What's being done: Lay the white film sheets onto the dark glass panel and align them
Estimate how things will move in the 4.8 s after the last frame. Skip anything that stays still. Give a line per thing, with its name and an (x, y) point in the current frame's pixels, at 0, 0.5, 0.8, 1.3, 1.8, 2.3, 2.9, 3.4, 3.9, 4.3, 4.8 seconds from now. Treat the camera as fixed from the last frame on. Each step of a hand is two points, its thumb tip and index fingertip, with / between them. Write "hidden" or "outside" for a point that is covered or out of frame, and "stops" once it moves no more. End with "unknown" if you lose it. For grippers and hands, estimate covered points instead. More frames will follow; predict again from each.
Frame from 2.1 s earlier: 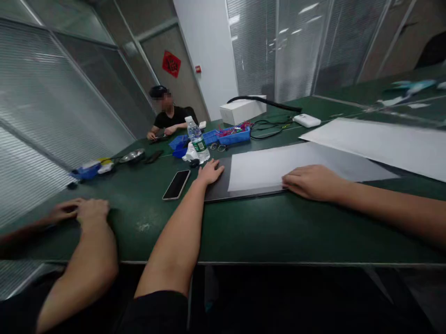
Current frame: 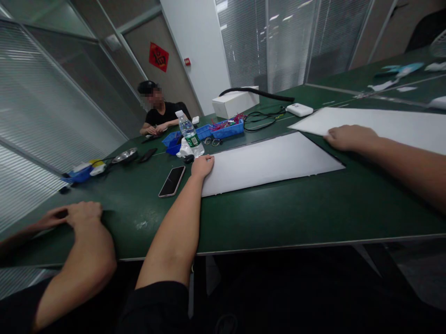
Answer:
translucent white film sheet: hidden (311, 124) (308, 150) (287, 158) (271, 165) (269, 165) (261, 165) stops
right hand: (324, 137)/(331, 136) (322, 133)/(326, 132) (290, 164)/(290, 162) (297, 148)/(300, 143) (292, 157)/(288, 150) (289, 160)/(286, 155) (293, 155)/(292, 148) (293, 157)/(290, 148) (307, 142)/(306, 134) (323, 140)/(333, 137) (310, 141)/(312, 137)

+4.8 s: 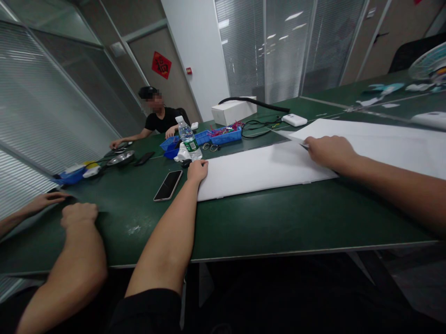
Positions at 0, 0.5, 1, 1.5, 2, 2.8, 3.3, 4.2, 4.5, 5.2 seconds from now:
translucent white film sheet: (348, 151) (298, 162) (286, 164) (273, 172) (272, 169) (259, 171) stops
right hand: (305, 150)/(307, 146) (281, 178)/(274, 172) (293, 160)/(297, 157) (287, 169)/(281, 166) (284, 170)/(278, 164) (287, 182)/(272, 172) (286, 187)/(270, 174) (282, 187)/(267, 177) (284, 187)/(269, 177) (289, 179)/(275, 170)

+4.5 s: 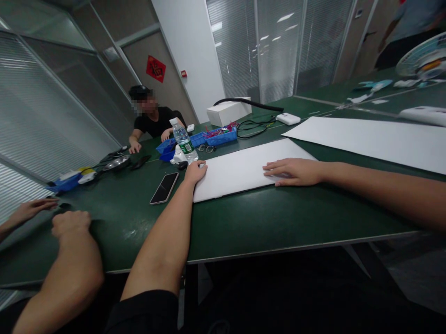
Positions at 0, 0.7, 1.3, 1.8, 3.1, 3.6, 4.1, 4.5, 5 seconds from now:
translucent white film sheet: (251, 169) (251, 168) (197, 193) stops
opaque bright white sheet: (366, 141) (366, 141) (370, 138) hidden (273, 162) (265, 166) (258, 167) stops
right hand: (278, 185)/(264, 176) (284, 177)/(269, 169) (313, 142)/(329, 143) unknown

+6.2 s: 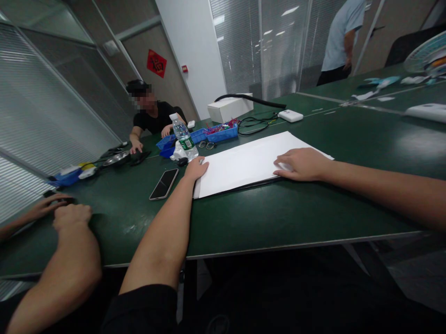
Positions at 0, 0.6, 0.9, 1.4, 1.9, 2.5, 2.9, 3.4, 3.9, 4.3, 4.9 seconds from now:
dark glass panel: hidden hidden hidden hidden hidden (264, 183) (264, 183) (265, 182) (267, 168) (266, 171) (266, 145)
opaque bright white sheet: (254, 163) (252, 163) (252, 163) (252, 163) (252, 164) (252, 164) (252, 164) (255, 161) (259, 150) (259, 154) (262, 139)
right hand: (276, 173)/(275, 165) (277, 177)/(274, 166) (276, 176)/(274, 166) (276, 177)/(274, 167) (276, 173)/(274, 165) (283, 154)/(292, 147) (285, 151)/(292, 142) (314, 129)/(309, 126) (319, 128)/(313, 111) (305, 140)/(299, 133) (318, 119)/(316, 124)

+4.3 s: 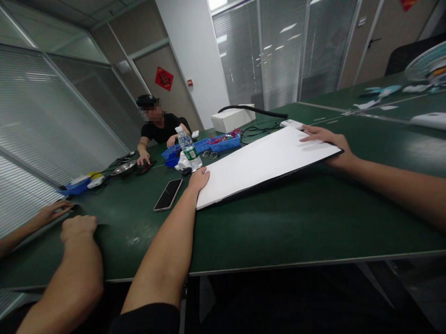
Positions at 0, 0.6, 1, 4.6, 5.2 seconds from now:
dark glass panel: (270, 181) (269, 155) (274, 146) (250, 185) (251, 181)
opaque bright white sheet: (262, 164) (264, 150) hidden (379, 133) (379, 133)
left hand: (209, 173)/(207, 169) (215, 173)/(214, 168) (215, 169)/(215, 167) (202, 166)/(204, 168) (211, 175)/(212, 171)
right hand: (308, 152)/(302, 145) (321, 131)/(319, 135) (333, 124)/(373, 87) unknown

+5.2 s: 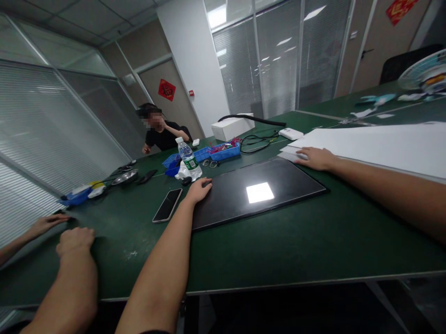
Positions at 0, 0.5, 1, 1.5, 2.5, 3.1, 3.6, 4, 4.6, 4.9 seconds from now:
translucent white film sheet: (362, 166) (362, 166) (369, 167) (321, 181) (274, 186) (260, 188) stops
translucent white film sheet: hidden hidden hidden hidden hidden hidden hidden hidden (371, 167) (309, 153)
right hand: (294, 160)/(297, 153) (296, 162)/(301, 156) (302, 160)/(307, 153) (268, 186)/(270, 185) (260, 223)/(243, 220) (258, 221)/(245, 210) (258, 220)/(244, 214) (258, 222)/(244, 214) (282, 167)/(277, 157) (313, 159)/(316, 153)

